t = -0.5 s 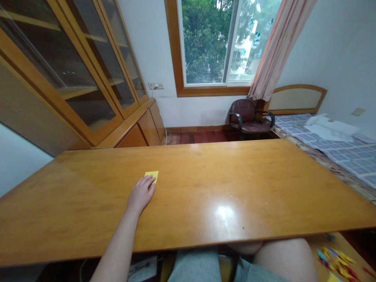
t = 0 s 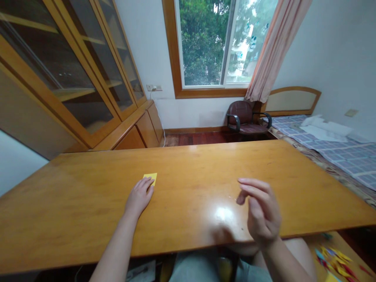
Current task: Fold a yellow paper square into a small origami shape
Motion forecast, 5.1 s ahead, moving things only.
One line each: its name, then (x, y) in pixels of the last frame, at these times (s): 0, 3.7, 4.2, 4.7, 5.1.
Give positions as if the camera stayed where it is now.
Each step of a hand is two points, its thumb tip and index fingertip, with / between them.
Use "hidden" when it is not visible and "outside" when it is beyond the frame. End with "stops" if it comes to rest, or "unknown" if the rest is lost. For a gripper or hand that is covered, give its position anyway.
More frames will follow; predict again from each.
left hand: (153, 186)/(154, 181) (206, 253)/(221, 248) (186, 202)/(188, 182) (199, 201)/(201, 179) unknown
right hand: (251, 204)/(241, 191) (236, 193)/(231, 192) (229, 197)/(224, 185) (206, 201)/(204, 180) (201, 200)/(199, 179)

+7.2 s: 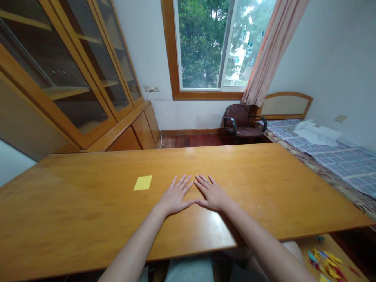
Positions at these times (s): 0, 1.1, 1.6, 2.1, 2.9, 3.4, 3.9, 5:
yellow paper square: (143, 183) (143, 183) (143, 183) (143, 183) (143, 183) (143, 183) (143, 183) (188, 183)

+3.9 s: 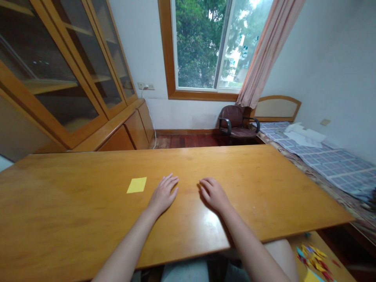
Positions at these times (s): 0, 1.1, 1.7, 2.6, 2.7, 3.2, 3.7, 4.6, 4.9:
yellow paper square: (137, 185) (184, 185) (184, 184) (186, 181) (186, 180) (188, 179) stops
left hand: (176, 188)/(179, 182) (183, 190)/(187, 185) (177, 182)/(177, 173) (182, 183)/(182, 175) (181, 184)/(182, 175) (181, 181)/(182, 175) (184, 180)/(184, 177) stops
right hand: (202, 189)/(199, 183) (201, 189)/(198, 185) (185, 189)/(189, 176) (187, 185)/(188, 173) (188, 183)/(188, 172) (195, 174)/(193, 172) (198, 175)/(197, 171) (192, 181)/(190, 180) (194, 179)/(193, 181)

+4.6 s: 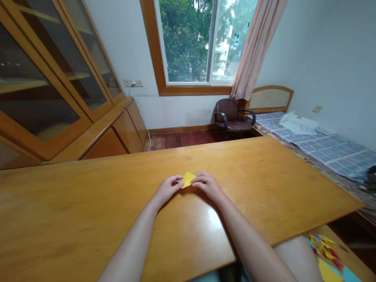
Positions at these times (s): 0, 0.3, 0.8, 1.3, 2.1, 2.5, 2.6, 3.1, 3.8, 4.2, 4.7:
left hand: (184, 184)/(185, 180) (184, 184)/(186, 180) (188, 187)/(185, 189) (186, 184)/(184, 190) (183, 179)/(185, 180) (186, 183)/(186, 187) stops
right hand: (193, 184)/(191, 183) (195, 181)/(194, 184) (193, 184)/(194, 184) (193, 182)/(194, 171) (192, 183)/(193, 173) (193, 180)/(194, 171) (194, 179)/(195, 171) (193, 181)/(195, 172) (193, 182)/(193, 172) (192, 184)/(194, 172) (194, 182)/(196, 170)

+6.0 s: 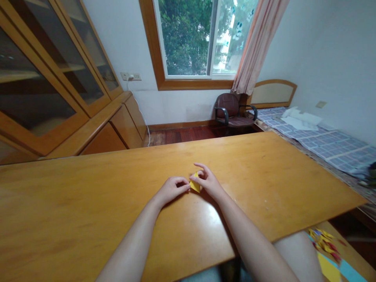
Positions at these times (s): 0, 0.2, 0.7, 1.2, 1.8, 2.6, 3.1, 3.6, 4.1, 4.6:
yellow paper square: (194, 184) (194, 184) (193, 184) (191, 176) (193, 178) (191, 174) (189, 171) (193, 177) stops
left hand: (190, 186)/(189, 190) (189, 187)/(189, 191) (187, 185)/(186, 187) (186, 180)/(185, 183) (188, 181)/(187, 185) (186, 178)/(185, 181) (185, 175)/(182, 178) (188, 180)/(186, 183) (188, 181)/(187, 184) (190, 183)/(189, 184)

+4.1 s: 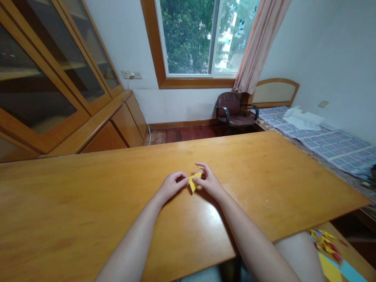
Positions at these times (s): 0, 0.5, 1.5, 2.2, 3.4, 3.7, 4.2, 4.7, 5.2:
right hand: (194, 179)/(195, 165) (195, 176)/(197, 166) (193, 177)/(194, 179) stops

